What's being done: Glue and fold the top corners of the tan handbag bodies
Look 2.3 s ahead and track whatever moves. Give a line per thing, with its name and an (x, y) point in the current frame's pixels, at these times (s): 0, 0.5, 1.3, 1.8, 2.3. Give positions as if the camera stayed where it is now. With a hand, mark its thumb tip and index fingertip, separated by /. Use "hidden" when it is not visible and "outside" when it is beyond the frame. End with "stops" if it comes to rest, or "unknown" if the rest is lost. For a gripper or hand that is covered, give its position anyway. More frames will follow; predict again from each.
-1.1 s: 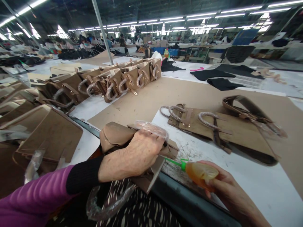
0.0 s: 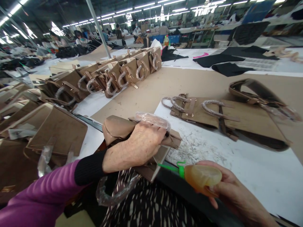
glue bottle with green nozzle: (201, 177) (204, 194) (200, 193) (202, 193) hidden
right hand: (208, 186)/(195, 167) (211, 206)/(193, 183) (209, 200)/(194, 182) (210, 199)/(196, 181) unknown

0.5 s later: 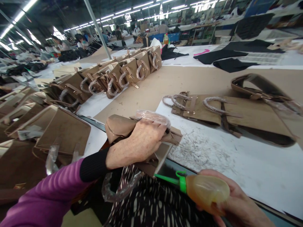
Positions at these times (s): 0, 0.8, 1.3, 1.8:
right hand: (213, 201)/(195, 179) (210, 195)/(196, 178) (211, 194)/(197, 177) unknown

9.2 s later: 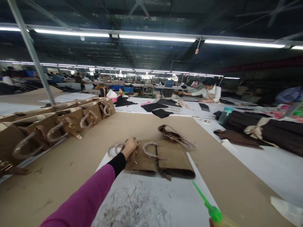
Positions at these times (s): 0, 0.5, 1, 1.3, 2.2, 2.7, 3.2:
glue bottle with green nozzle: hidden hidden (177, 166) (145, 143) (141, 144) (138, 142) (142, 141)
tan handbag with wrapped handles: hidden (125, 156) (114, 187) (115, 182) (118, 184) (107, 187) (112, 185)

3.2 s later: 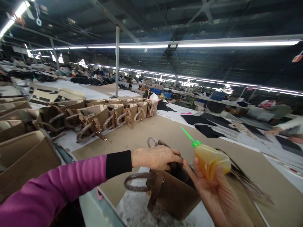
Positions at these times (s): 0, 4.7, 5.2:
tan handbag with wrapped handles: (174, 188) (156, 190) (154, 190)
left hand: (171, 169)/(183, 169) (177, 167)/(174, 164) (175, 163)/(174, 159)

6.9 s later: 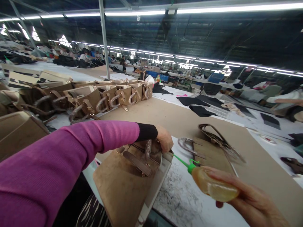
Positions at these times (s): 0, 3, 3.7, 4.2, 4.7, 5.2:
glue bottle with green nozzle: (213, 183) (205, 197) (176, 173) (172, 180) (173, 184) (171, 188)
tan handbag with wrapped handles: (133, 182) hidden (134, 151) (130, 158) (126, 161) (126, 161)
right hand: (217, 187)/(209, 174) (212, 202)/(205, 186) (178, 177)/(175, 167) (176, 185)/(171, 172) (177, 188)/(173, 176) (174, 191)/(171, 180)

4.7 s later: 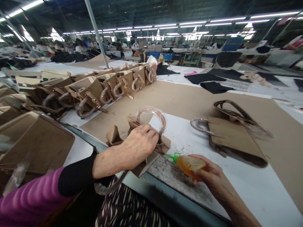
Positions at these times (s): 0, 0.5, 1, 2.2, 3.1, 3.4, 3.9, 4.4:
glue bottle with green nozzle: (189, 165) (188, 170) (185, 179) (182, 193) (184, 200) (187, 187) (190, 182) hidden
left hand: (150, 148)/(153, 142) (150, 149)/(153, 143) (150, 148)/(152, 142) (149, 147)/(152, 141) (150, 145)/(153, 140) (151, 144)/(153, 139) (151, 142)/(153, 139) (152, 141)/(153, 138)
right hand: (194, 169)/(189, 158) (191, 172)/(187, 162) (191, 188)/(182, 171) (187, 195)/(181, 181) (189, 205)/(181, 186) (191, 189)/(185, 175) (193, 185)/(187, 171) unknown

